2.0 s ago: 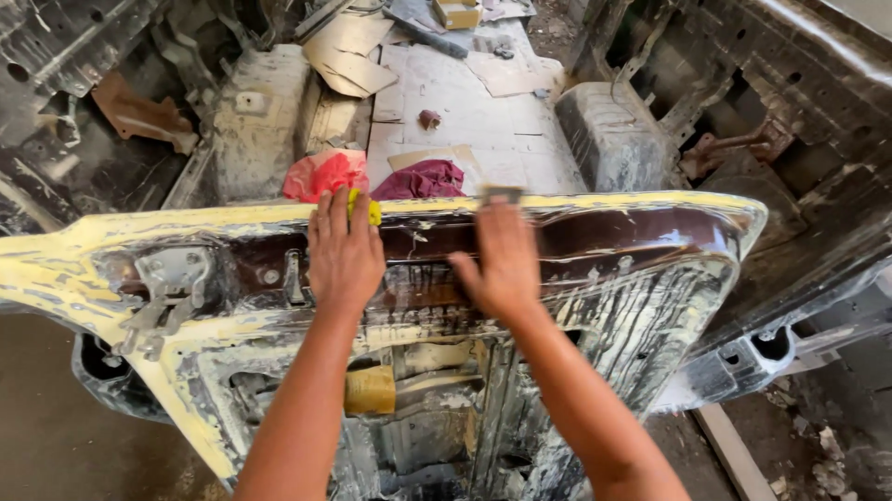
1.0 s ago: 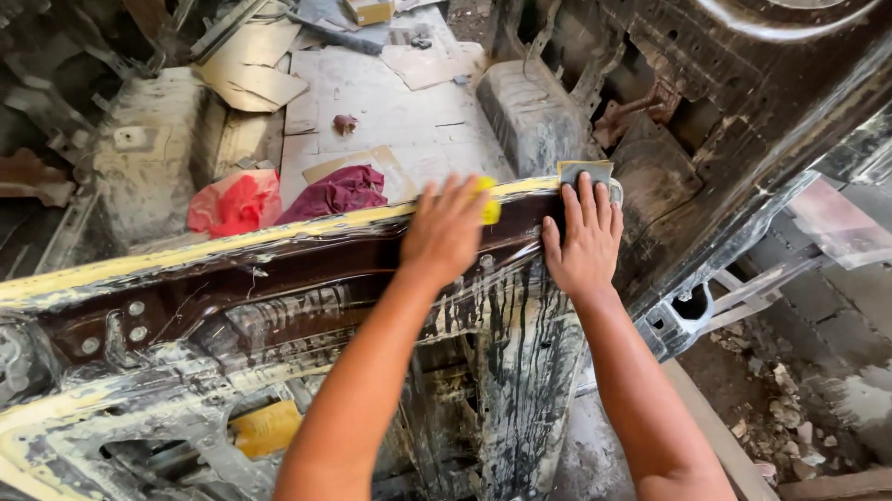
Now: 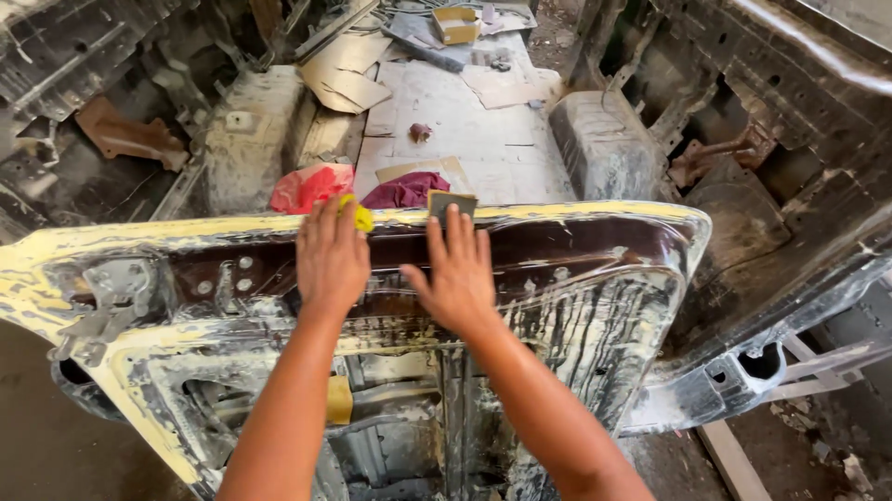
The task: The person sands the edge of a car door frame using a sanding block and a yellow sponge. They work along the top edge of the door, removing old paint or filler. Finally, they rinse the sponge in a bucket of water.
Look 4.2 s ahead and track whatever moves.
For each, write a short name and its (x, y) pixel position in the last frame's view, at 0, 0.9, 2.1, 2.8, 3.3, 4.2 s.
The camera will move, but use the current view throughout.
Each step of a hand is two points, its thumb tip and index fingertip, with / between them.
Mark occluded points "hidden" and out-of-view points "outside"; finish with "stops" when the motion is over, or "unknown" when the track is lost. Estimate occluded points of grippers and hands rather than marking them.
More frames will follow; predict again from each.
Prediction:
gray sanding block: (452, 207) (432, 219) (319, 225) (410, 220) (362, 221) (280, 228)
yellow and dark gray sponge cloth: (357, 214) (294, 230) (286, 232) (280, 232) (178, 227) (183, 238)
left hand: (364, 235)/(351, 200) (297, 247)/(285, 215) (286, 245)/(279, 217) (286, 247)/(275, 228) (179, 239)/(166, 221) (192, 259)/(176, 236)
right hand: (406, 264)/(439, 212) (377, 257)/(426, 217) (295, 284)/(305, 240) (366, 265)/(389, 223) (332, 266)/(355, 224) (250, 284)/(284, 230)

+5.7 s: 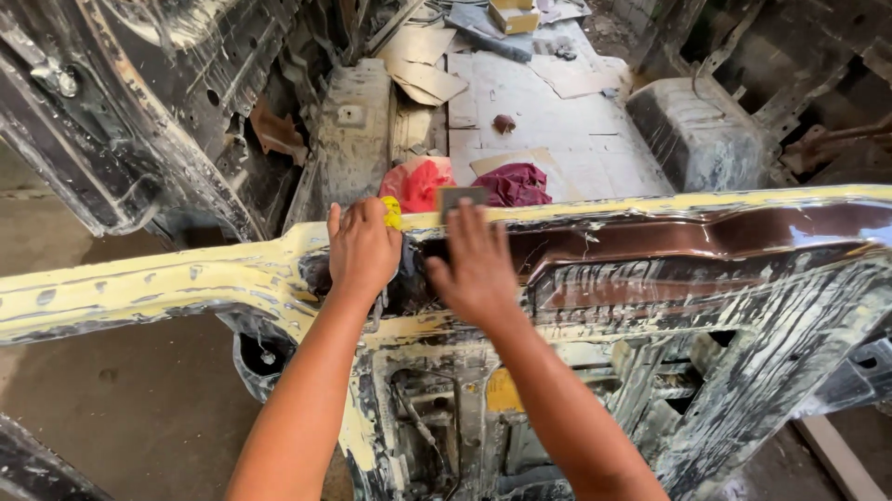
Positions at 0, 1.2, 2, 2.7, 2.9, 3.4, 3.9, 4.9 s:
gray sanding block: (461, 202) (460, 214) (568, 199) (472, 201) (473, 206) (439, 215) stops
yellow and dark gray sponge cloth: (392, 220) (379, 220) (375, 221) (378, 221) (378, 218) (377, 220) (378, 221) (404, 206)
left hand: (384, 226)/(375, 214) (378, 230)/(369, 213) (373, 228)/(364, 210) (375, 229)/(365, 211) (374, 230)/(365, 211) (375, 227)/(367, 211) (375, 230)/(365, 210) (408, 224)/(402, 199)
right hand: (429, 258)/(455, 208) (433, 271)/(460, 223) (518, 243)/(569, 205) (428, 268)/(473, 208) (440, 264)/(473, 215) (407, 279)/(440, 224) (415, 280)/(443, 227) (409, 274)/(442, 220)

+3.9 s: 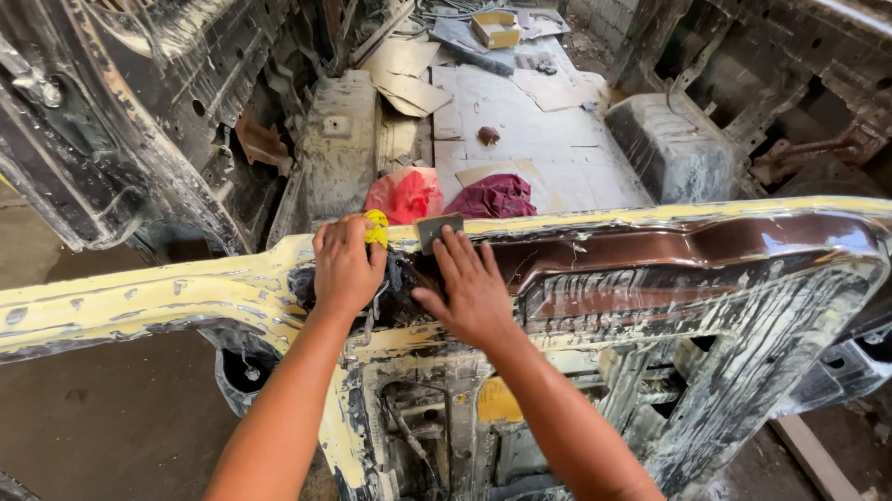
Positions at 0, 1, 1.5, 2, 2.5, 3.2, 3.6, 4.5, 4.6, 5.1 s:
gray sanding block: (439, 230) (437, 227) (465, 214) (538, 201) (511, 206) (442, 224) (577, 198) (565, 217) (556, 215) (382, 192)
yellow and dark gray sponge cloth: (376, 232) (403, 218) (400, 216) (403, 217) (399, 218) (401, 218) (400, 218) (491, 231) (491, 233) (480, 239)
left hand: (374, 242)/(364, 222) (407, 235)/(401, 210) (406, 230)/(401, 209) (409, 229)/(404, 208) (407, 233)/(400, 211) (407, 230)/(402, 209) (408, 230)/(402, 209) (501, 271)/(497, 238) (500, 262)/(489, 219) (385, 207)/(382, 193)
right hand: (415, 292)/(441, 237) (408, 286)/(441, 231) (429, 279)/(460, 225) (489, 251)/(535, 202) (463, 257)/(509, 211) (422, 289)/(449, 232) (529, 243)/(575, 202) (564, 239)/(566, 222) (559, 233)/(559, 221) (464, 267)/(470, 240)

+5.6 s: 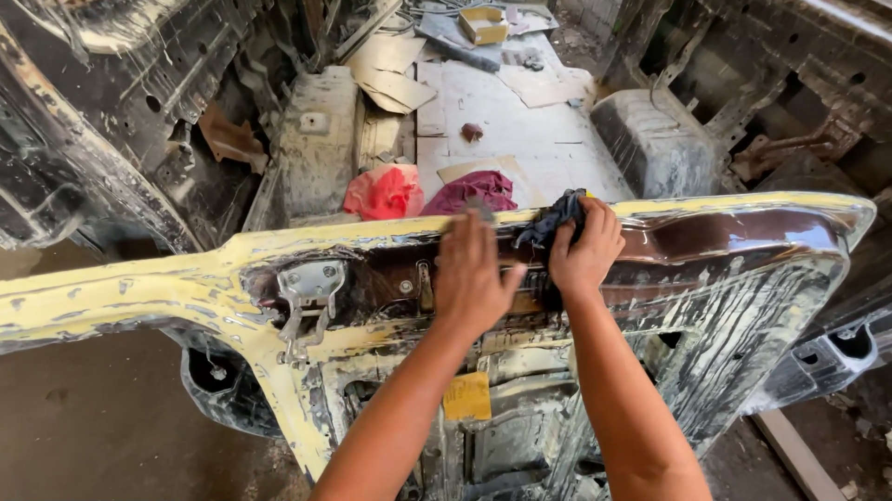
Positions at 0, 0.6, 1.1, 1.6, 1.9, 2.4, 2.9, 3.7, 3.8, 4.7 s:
gray sanding block: (477, 212) (515, 212) (490, 215) (408, 220) (445, 215) (452, 214) (408, 216) (457, 222) (390, 221) (365, 220)
yellow and dark gray sponge cloth: (560, 218) (568, 217) (564, 222) (490, 222) (493, 216) (492, 222) (483, 225) (498, 226) (503, 222) (402, 230)
left hand: (523, 261)/(481, 221) (555, 279)/(521, 223) (538, 278)/(497, 222) (460, 274)/(413, 228) (488, 277)/(455, 228) (480, 277)/(455, 229) (462, 279)/(428, 228) (487, 283)/(465, 240) (454, 269)/(412, 227) (387, 259)/(371, 226)
right hand: (568, 225)/(582, 198) (571, 223)/(587, 197) (571, 227)/(587, 202) (488, 225)/(499, 199) (490, 226)/(500, 198) (492, 230)/(500, 201) (487, 229)/(494, 204) (502, 234)/(509, 208) (503, 232)/(512, 206) (412, 237)/(405, 218)

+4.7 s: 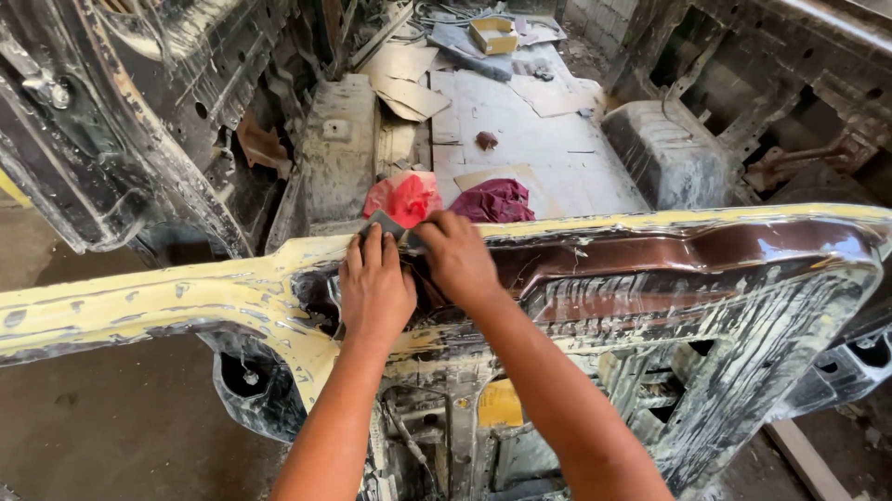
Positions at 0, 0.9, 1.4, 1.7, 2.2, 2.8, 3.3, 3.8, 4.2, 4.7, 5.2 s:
gray sanding block: (382, 230) (540, 216) (537, 219) (468, 223) (473, 213) (548, 205) (543, 210) (541, 210) (470, 219) (510, 224) (615, 197)
yellow and dark gray sponge cloth: (418, 239) (609, 214) (612, 213) (615, 211) (622, 204) (643, 202) (645, 207) (647, 205) (585, 200) (667, 197) (756, 189)
left hand: (403, 269)/(388, 236) (587, 279)/(548, 226) (579, 277)/(532, 227) (529, 265)/(476, 227) (537, 269)/(488, 224) (602, 262)/(551, 214) (600, 261)/(552, 214) (596, 267)/(547, 218) (515, 264)/(477, 230) (552, 268)/(514, 232) (662, 252)/(617, 204)
right hand: (428, 247)/(422, 227) (600, 216)/(615, 198) (603, 216)/(618, 198) (605, 216)/(621, 197) (617, 207)/(627, 188) (637, 203)/(649, 188) (640, 207)/(655, 190) (642, 206)/(656, 188) (570, 205)/(579, 193) (657, 191)/(673, 191) (744, 186)/(766, 175)

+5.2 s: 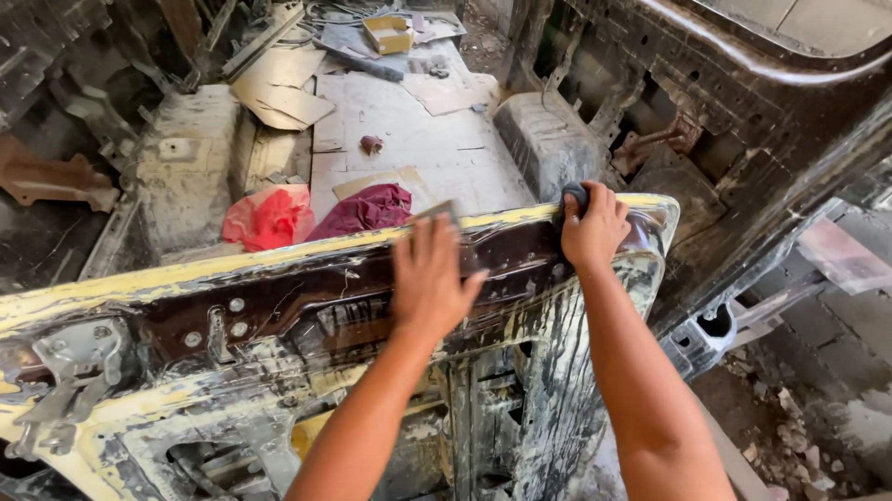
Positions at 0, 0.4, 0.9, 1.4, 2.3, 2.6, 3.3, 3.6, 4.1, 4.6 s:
gray sanding block: (436, 218) (493, 216) (485, 223) (452, 229) (334, 250) (175, 281) (261, 270) (197, 272) (238, 261) (107, 276)
yellow and dark gray sponge cloth: (576, 199) (552, 201) (553, 201) (552, 200) (364, 238) (367, 238) (364, 242) (362, 242) (366, 241) (365, 233)
left hand: (484, 271)/(442, 224) (533, 279)/(502, 225) (528, 284)/(489, 232) (492, 282)/(455, 234) (374, 307)/(339, 263) (244, 307)/(188, 286) (301, 318)/(256, 275) (269, 305)/(210, 282) (316, 299)/(251, 268) (180, 297)/(133, 279)
right hand: (565, 197)/(583, 184) (543, 199)/(557, 185) (545, 199)/(559, 185) (544, 199)/(558, 187) (356, 243)/(363, 222) (357, 239)/(369, 223) (351, 243)/(365, 226) (353, 240)/(366, 224) stops

